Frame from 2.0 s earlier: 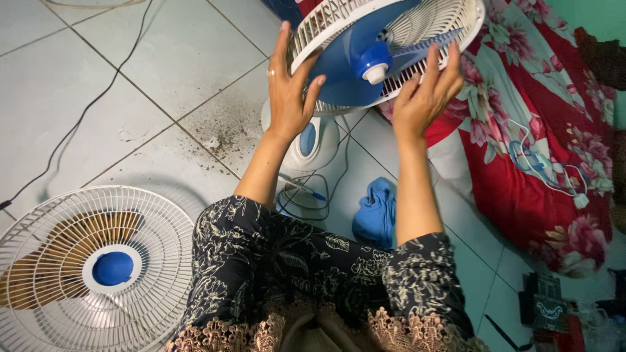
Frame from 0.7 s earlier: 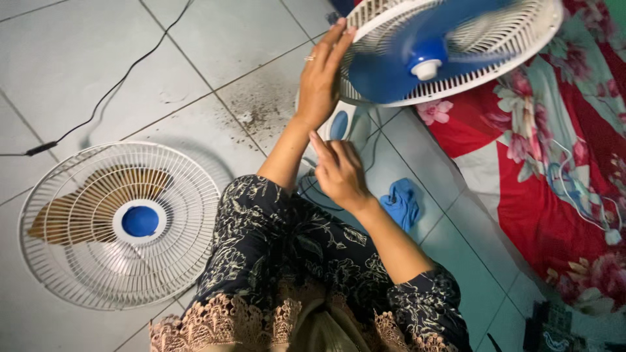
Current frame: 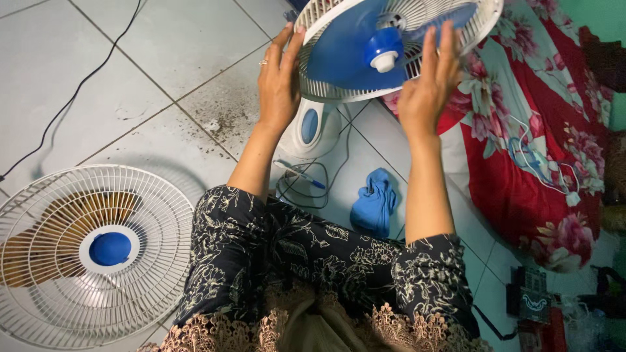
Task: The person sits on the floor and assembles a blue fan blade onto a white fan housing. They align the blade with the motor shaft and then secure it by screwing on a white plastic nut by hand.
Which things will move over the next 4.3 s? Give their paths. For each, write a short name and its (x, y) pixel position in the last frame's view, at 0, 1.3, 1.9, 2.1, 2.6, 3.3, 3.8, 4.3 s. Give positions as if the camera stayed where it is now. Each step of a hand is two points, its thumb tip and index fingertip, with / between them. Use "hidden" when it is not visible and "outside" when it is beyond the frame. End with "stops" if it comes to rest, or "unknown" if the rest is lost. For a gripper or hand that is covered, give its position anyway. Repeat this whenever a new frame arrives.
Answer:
white table fan housing with rear grille: (396, 34) (391, 36) (393, 35) (393, 36) (393, 37) (393, 37) (404, 16) (405, 35)
blue fan blade: (381, 45) (375, 46) (378, 45) (378, 45) (378, 45) (380, 46) (400, 36) (400, 36)
left hand: (293, 65)/(301, 29) (315, 59)/(305, 51) (315, 58)/(305, 56) (315, 59)/(305, 59) (314, 59)/(305, 58) (317, 66)/(310, 46) (317, 83)/(310, 58) (325, 121)/(320, 90)
right hand: (421, 80)/(436, 33) (383, 62)/(387, 64) (375, 66)/(386, 64) (373, 66)/(384, 67) (373, 67)/(385, 64) (436, 51)/(441, 14) (441, 82)/(455, 53) (430, 73)/(455, 30)

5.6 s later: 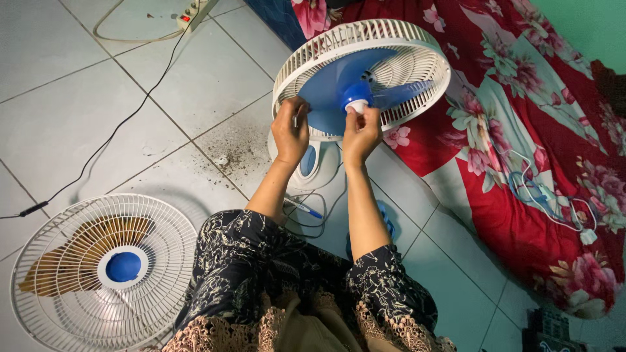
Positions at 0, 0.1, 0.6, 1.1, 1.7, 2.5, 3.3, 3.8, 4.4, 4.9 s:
left hand: (303, 105)/(303, 102) (302, 105)/(302, 101) (304, 104)/(303, 100) (307, 103)/(306, 99) (307, 104)/(304, 98) (310, 103)/(311, 84) (320, 98)/(315, 94) (320, 97)/(314, 96) (322, 100)/(315, 96) (321, 103)/(314, 97)
right hand: (350, 108)/(359, 112) (348, 108)/(358, 112) (356, 104)/(361, 109) (355, 108)/(365, 108) (357, 106)/(365, 107) (353, 106)/(364, 104) (356, 110)/(365, 111) (363, 109)/(368, 111) (355, 109)/(364, 102) (368, 109)/(370, 111)

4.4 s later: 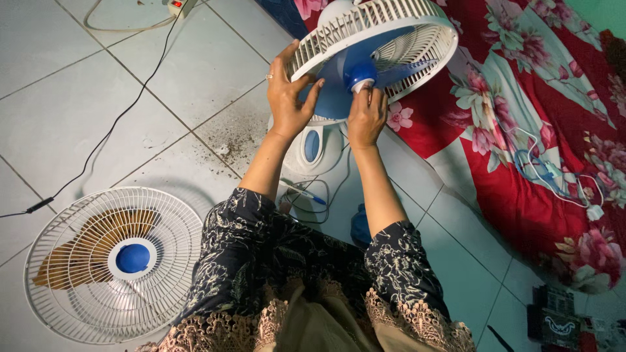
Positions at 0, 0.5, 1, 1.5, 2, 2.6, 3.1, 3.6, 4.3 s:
white table fan housing with rear grille: (372, 57) (374, 60) (376, 58) (376, 58) (377, 58) (361, 63) (353, 56) stops
left hand: (321, 83)/(314, 79) (320, 86)/(313, 80) (320, 87)/(313, 85) (322, 90)/(313, 85) (298, 85)/(289, 50) (271, 77)/(269, 44) (287, 92)/(270, 71) (287, 89)/(281, 91) (290, 90)/(285, 92)
right hand: (355, 92)/(364, 84) (369, 92)/(371, 95) (360, 91)/(369, 90) (366, 94)/(375, 91) (363, 102)/(384, 88) (345, 108)/(360, 92) (346, 100)/(363, 88) (348, 97)/(359, 87) (346, 96)/(358, 86)

